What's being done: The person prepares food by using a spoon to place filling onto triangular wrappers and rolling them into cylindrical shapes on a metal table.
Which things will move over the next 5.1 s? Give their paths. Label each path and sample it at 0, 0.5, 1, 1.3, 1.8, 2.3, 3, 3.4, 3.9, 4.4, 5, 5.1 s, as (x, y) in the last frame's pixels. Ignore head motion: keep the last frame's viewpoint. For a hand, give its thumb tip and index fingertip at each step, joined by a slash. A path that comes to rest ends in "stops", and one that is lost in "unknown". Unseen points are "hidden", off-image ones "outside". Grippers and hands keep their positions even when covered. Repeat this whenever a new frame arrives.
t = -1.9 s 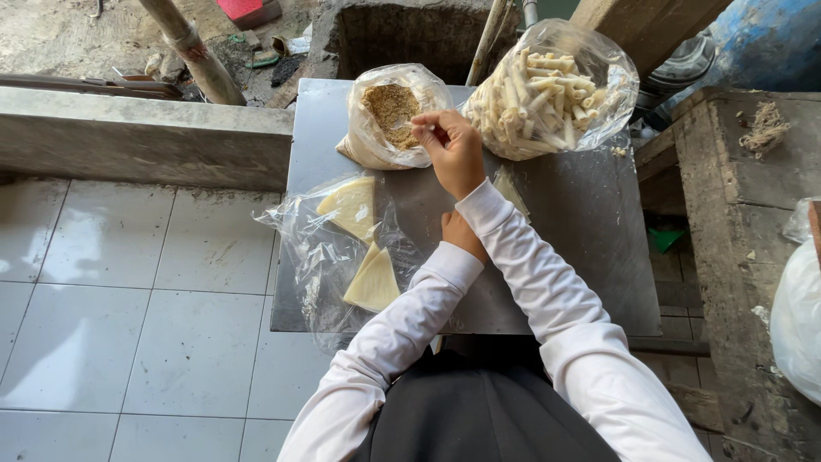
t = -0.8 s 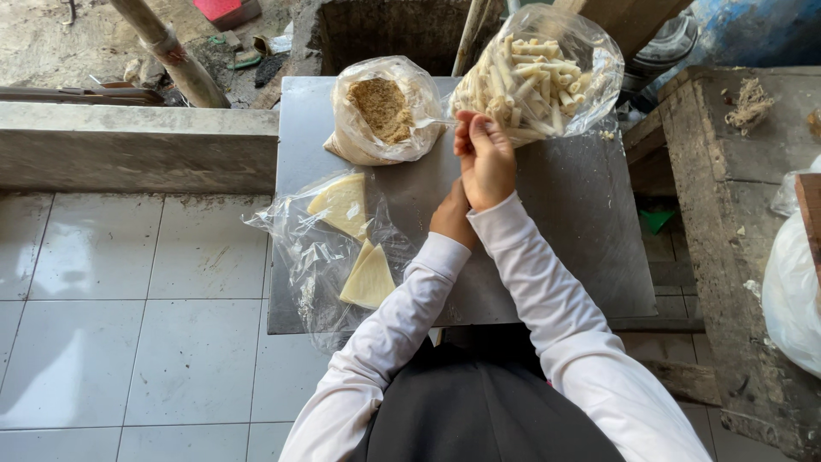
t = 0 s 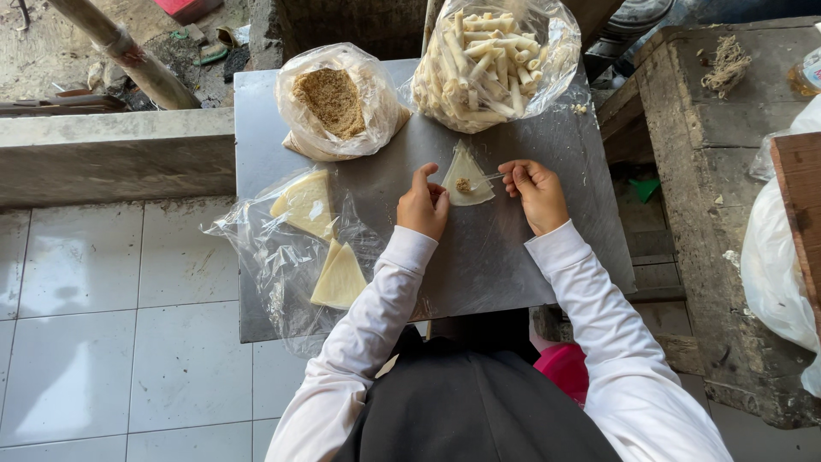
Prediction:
small clear plastic spoon: (482, 180) (478, 185) (490, 168) (355, 100) (341, 110) stops
thin triangular wrapper: (464, 178) (464, 178) (464, 178) (464, 178) (463, 178) (467, 175) (462, 174) (462, 181) (464, 176) (465, 173) (462, 163) (464, 159)
left hand: (445, 193)/(433, 167) (445, 191)/(433, 163) (446, 188)/(437, 165) (461, 195)/(447, 169) (456, 194)/(443, 163) (457, 193)/(455, 164) (458, 195)/(456, 167) (448, 211)/(460, 177) (456, 192)/(456, 178) (462, 194)/(459, 177) (466, 189)/(455, 170) (451, 179)/(457, 164)
right hand: (515, 167)/(502, 171) (513, 182)/(505, 182) (521, 173)/(509, 170) (358, 120)/(349, 107) (499, 166)/(499, 155) (484, 194)/(491, 191) (471, 198)/(471, 187) (474, 201)/(466, 191) (469, 192)/(467, 186) (476, 192)/(477, 184) (473, 188)/(475, 178) (471, 182)/(475, 175)

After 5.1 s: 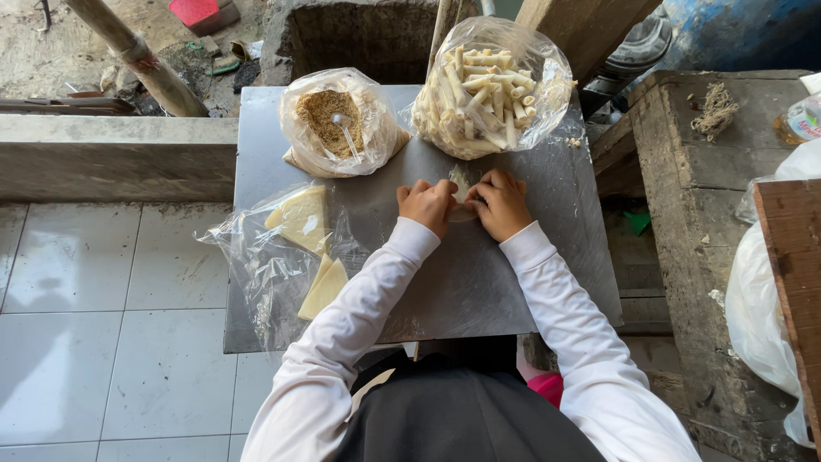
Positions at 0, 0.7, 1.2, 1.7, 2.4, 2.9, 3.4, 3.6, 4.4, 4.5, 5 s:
small clear plastic spoon: (344, 130) (344, 130) (344, 130) (344, 130) (344, 130) (344, 130) (355, 133) (360, 126) (373, 124) (368, 124) (420, 159)
left hand: (448, 204)/(454, 190) (448, 195)/(447, 182) (450, 190)/(455, 181) (454, 196)/(458, 185) (443, 183)/(440, 169) (446, 209)/(433, 186) (456, 204)/(446, 189) (457, 206)/(449, 194) (453, 206)/(445, 203) (452, 208)/(443, 211) (445, 201)/(434, 172)
right hand: (467, 208)/(472, 201) (466, 199)/(475, 193) (470, 199)/(472, 192) (468, 208)/(474, 200) (459, 197)/(465, 186) (487, 110)/(506, 92) (351, 163)/(344, 148) (355, 134)/(352, 127) (388, 120)/(382, 119) (395, 119)/(386, 119) (474, 165)/(460, 160)

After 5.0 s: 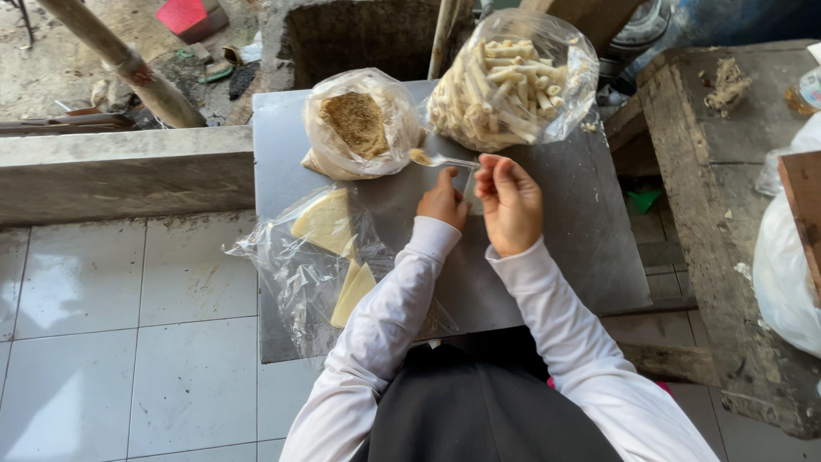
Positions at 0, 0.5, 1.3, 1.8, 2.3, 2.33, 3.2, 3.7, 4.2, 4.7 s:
small clear plastic spoon: (440, 160) (500, 197) (511, 195) (382, 133) (370, 133) stops
thin triangular wrapper: (473, 195) (473, 195) (473, 195) (473, 195) (490, 191) (490, 191) (487, 185) (487, 183) (482, 190) (479, 189)
left hand: (468, 201)/(455, 173) (465, 205)/(457, 175) (452, 197)/(453, 173) (466, 197)/(461, 187) (474, 200)/(463, 169) (475, 201)/(463, 169) (476, 200)/(465, 169) (477, 200)/(467, 168) (477, 204)/(482, 185) (473, 202)/(480, 175)
right hand: (503, 166)/(488, 161) (542, 187)/(529, 190) (558, 190)/(546, 191) (429, 149)/(420, 135) (510, 207)/(518, 202) (509, 208)/(517, 203) (491, 206)/(494, 191) (489, 206)/(486, 197) (482, 212)/(484, 202) (485, 204)/(482, 199)

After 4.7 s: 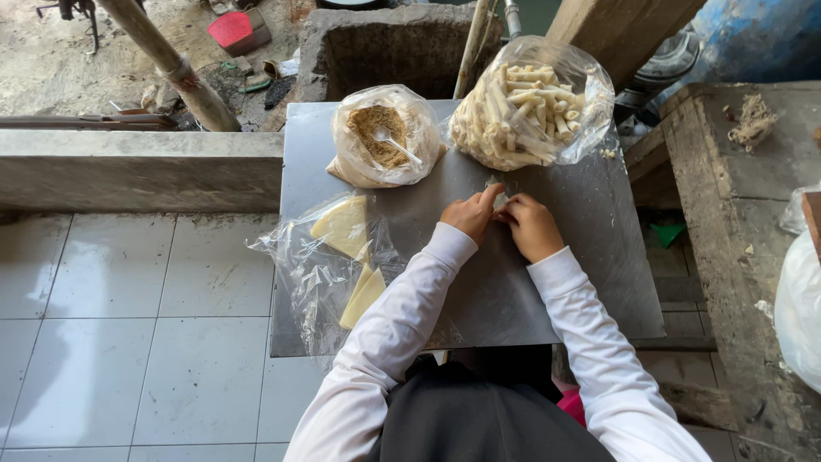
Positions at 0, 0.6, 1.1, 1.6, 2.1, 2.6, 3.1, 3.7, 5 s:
thin triangular wrapper: (498, 198) (505, 192) (506, 183) (509, 177) (509, 175) (509, 183) (506, 187) (501, 195) hidden
left hand: (491, 212)/(500, 186) (493, 213)/(499, 184) (492, 199)/(493, 178) (494, 193)/(493, 171) (497, 186)/(493, 173) (494, 191)/(496, 182) (491, 197)/(493, 182) (489, 193)/(483, 175) (339, 340)/(324, 309)
right hand: (504, 214)/(501, 209) (506, 213)/(513, 206) (505, 205)/(512, 200) (505, 198)/(514, 192) (506, 190)/(512, 186) (507, 199)/(512, 194) (504, 201)/(509, 192) (499, 187)/(510, 183) (358, 346)/(359, 324)

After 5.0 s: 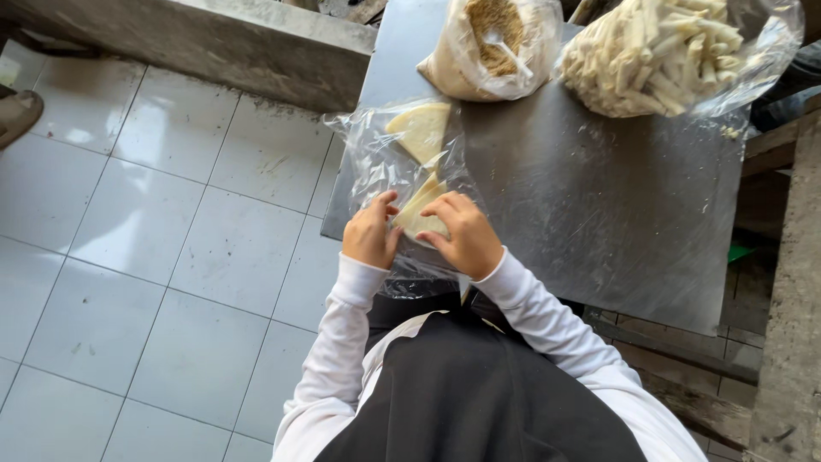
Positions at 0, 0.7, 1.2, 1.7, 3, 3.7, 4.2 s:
stack of triangular wrappers: (421, 213) (424, 198) (452, 196) (493, 199) (533, 183) (551, 154) (542, 182)
thin translucent triangular wrapper: hidden hidden (429, 213) (429, 213) hidden (544, 151) hidden
left hand: (398, 230)/(393, 194) (389, 217)/(384, 190) (417, 216)/(399, 182) (415, 224)/(399, 191) (444, 220)/(450, 189) (526, 112)/(573, 144) (546, 173)/(553, 158)
right hand: (420, 235)/(427, 213) (403, 230)/(409, 220) (487, 196)/(480, 193) (523, 198)/(513, 190) (557, 183)/(551, 177) (564, 170)/(566, 164) (592, 165)/(593, 151)

